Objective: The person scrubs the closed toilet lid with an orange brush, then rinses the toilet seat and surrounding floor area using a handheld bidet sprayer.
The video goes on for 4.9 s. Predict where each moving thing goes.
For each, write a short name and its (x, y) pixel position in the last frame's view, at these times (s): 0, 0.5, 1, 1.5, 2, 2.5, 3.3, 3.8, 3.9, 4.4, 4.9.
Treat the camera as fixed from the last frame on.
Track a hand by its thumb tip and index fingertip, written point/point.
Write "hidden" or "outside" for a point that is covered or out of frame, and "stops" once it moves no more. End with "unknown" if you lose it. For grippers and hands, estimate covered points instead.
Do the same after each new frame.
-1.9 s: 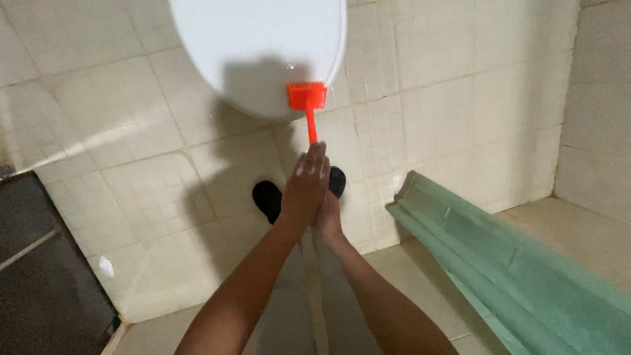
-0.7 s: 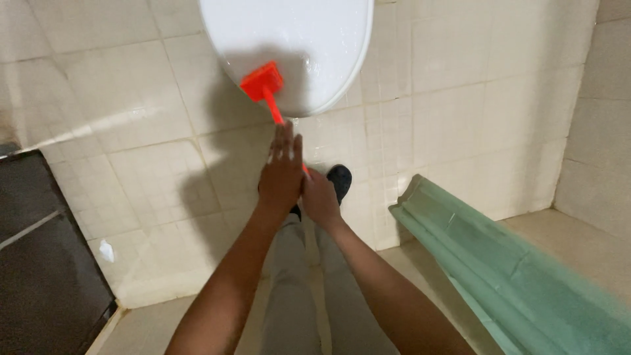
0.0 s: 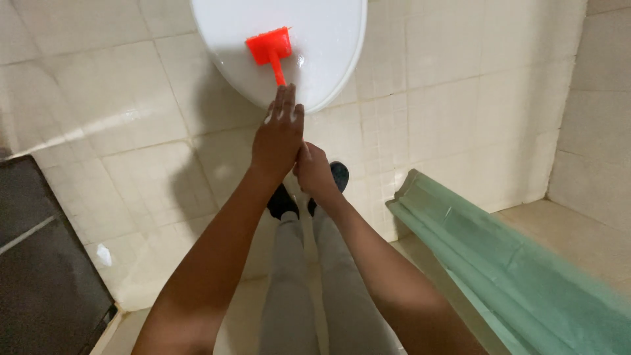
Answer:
orange long-handled scrub brush: (273, 57) (285, 94) (277, 72) (284, 57) (302, 93) outside (296, 11) (282, 5) (280, 44) outside (283, 70)
left hand: (295, 125)/(295, 106) (304, 158)/(303, 148) (298, 138)/(295, 125) (305, 122)/(309, 107) (320, 159)/(322, 148) (318, 58)/(313, 56) (317, 85)/(317, 78) (306, 83)/(303, 79) (310, 112)/(307, 106) (274, 53)/(273, 49) (311, 126)/(307, 100)
right hand: (299, 137)/(293, 160) (304, 181)/(296, 189) (307, 163)/(297, 176) (307, 148)/(292, 159) (318, 185)/(305, 197) (319, 71)/(304, 90) (318, 116)/(301, 129) (310, 104)/(297, 128) (309, 137)/(300, 158) (279, 69)/(272, 95) (309, 157)/(302, 173)

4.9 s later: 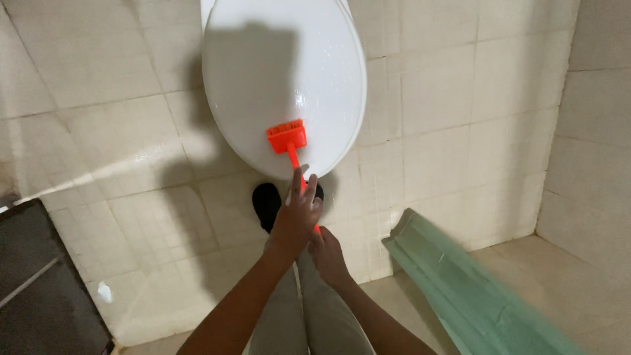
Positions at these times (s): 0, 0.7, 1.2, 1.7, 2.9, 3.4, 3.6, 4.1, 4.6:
orange long-handled scrub brush: (291, 147) (305, 112) (329, 78) (349, 129) (366, 82) (362, 128) (368, 120) (356, 120) (297, 68)
left hand: (316, 202)/(313, 178) (325, 173)/(323, 170) (339, 144)/(338, 140) (364, 184)/(361, 164) (373, 135)/(372, 135) (368, 180)/(367, 182) (378, 162)/(374, 159) (366, 168)/(363, 170) (321, 140)/(318, 135)
right hand: (313, 225)/(306, 237) (326, 200)/(313, 214) (332, 170)/(321, 171) (354, 211)/(339, 226) (389, 154)/(377, 179) (387, 199)/(375, 222) (391, 189)/(377, 212) (374, 192)/(365, 216) (323, 143)/(313, 168)

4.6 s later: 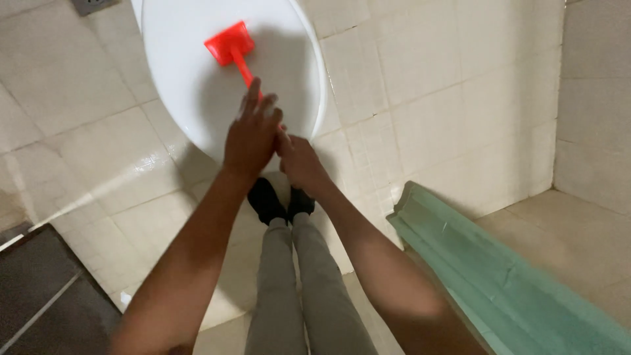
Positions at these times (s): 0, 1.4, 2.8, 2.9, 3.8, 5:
orange long-handled scrub brush: (236, 54) (251, 131) (263, 3) (272, 23) (297, 55) (284, 140)
left hand: (278, 126)/(274, 120) (283, 200)/(283, 192) (287, 77)/(286, 76) (304, 101)/(300, 97) (326, 118)/(321, 101) (314, 191)/(311, 191)
right hand: (280, 128)/(277, 156) (289, 210)/(282, 229) (293, 90)/(286, 117) (287, 132)/(289, 141) (328, 140)/(315, 161) (322, 212)/(322, 228)

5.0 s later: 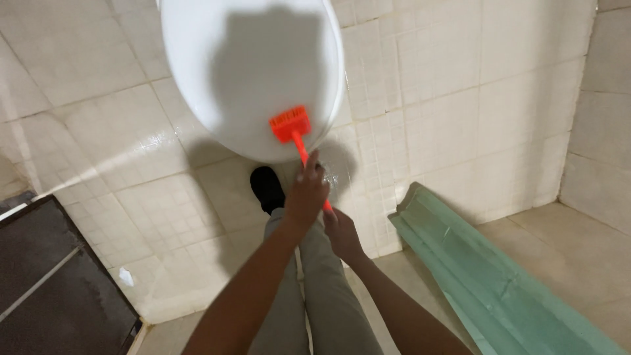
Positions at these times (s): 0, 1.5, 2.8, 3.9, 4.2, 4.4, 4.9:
orange long-handled scrub brush: (296, 134) (243, 107) outside (251, 30) outside outside (284, 47)
left hand: (321, 188)/(319, 188) (283, 165)/(276, 142) (212, 69)/(201, 28) (271, 120)/(271, 87) (280, 90)/(277, 59) (279, 42)/(275, 5) (302, 134)/(300, 103)
right hand: (328, 210)/(326, 225) (284, 192)/(282, 200) (225, 79)/(219, 86) (284, 142)/(270, 150) (287, 110)/(273, 120) (284, 57)/(267, 76) (303, 159)/(292, 162)

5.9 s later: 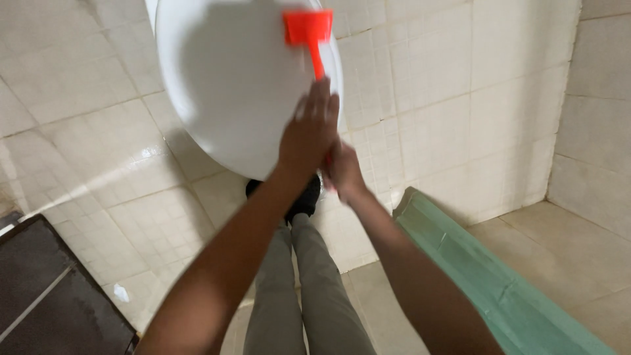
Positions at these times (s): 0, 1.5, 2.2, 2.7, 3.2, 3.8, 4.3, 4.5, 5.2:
orange long-handled scrub brush: (313, 41) (305, 133) (289, 125) (282, 54) (296, 140) (298, 125) (281, 55) (274, 55) (214, 52)
left hand: (328, 117)/(331, 93) (319, 197)/(318, 175) (304, 187)/(303, 167) (300, 116)/(299, 101) (308, 191)/(306, 173) (311, 187)/(314, 170) (300, 116)/(302, 102) (297, 108)/(294, 98) (251, 102)/(244, 95)
right hand: (337, 134)/(319, 152) (325, 216)/(316, 234) (313, 210)/(305, 228) (310, 148)/(296, 168) (318, 224)/(309, 239) (320, 216)/(306, 224) (316, 146)/(303, 164) (310, 149)/(302, 170) (262, 133)/(252, 148)

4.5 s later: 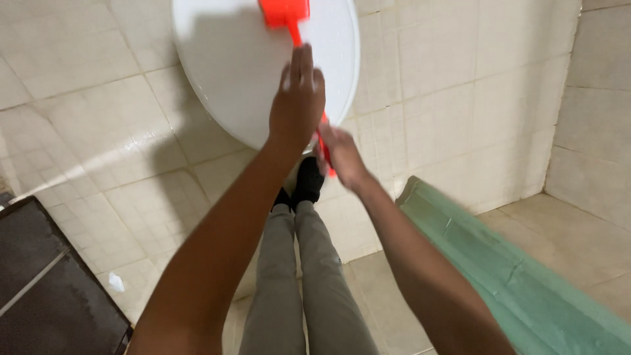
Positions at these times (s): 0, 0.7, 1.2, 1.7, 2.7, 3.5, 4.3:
orange long-handled scrub brush: (292, 22) (231, 15) (285, 124) (215, 24) (192, 66) (235, 81) (256, 32)
left hand: (312, 80)/(310, 69) (266, 73)/(258, 65) (316, 188)/(309, 193) (250, 72)/(227, 32) (245, 136)/(244, 118) (257, 139)/(261, 116) (280, 104)/(278, 80)
right hand: (325, 121)/(315, 144) (277, 102)/(265, 120) (321, 208)/(314, 227) (264, 107)/(267, 140) (249, 161)/(252, 171) (275, 178)/(276, 199) (297, 132)/(290, 159)

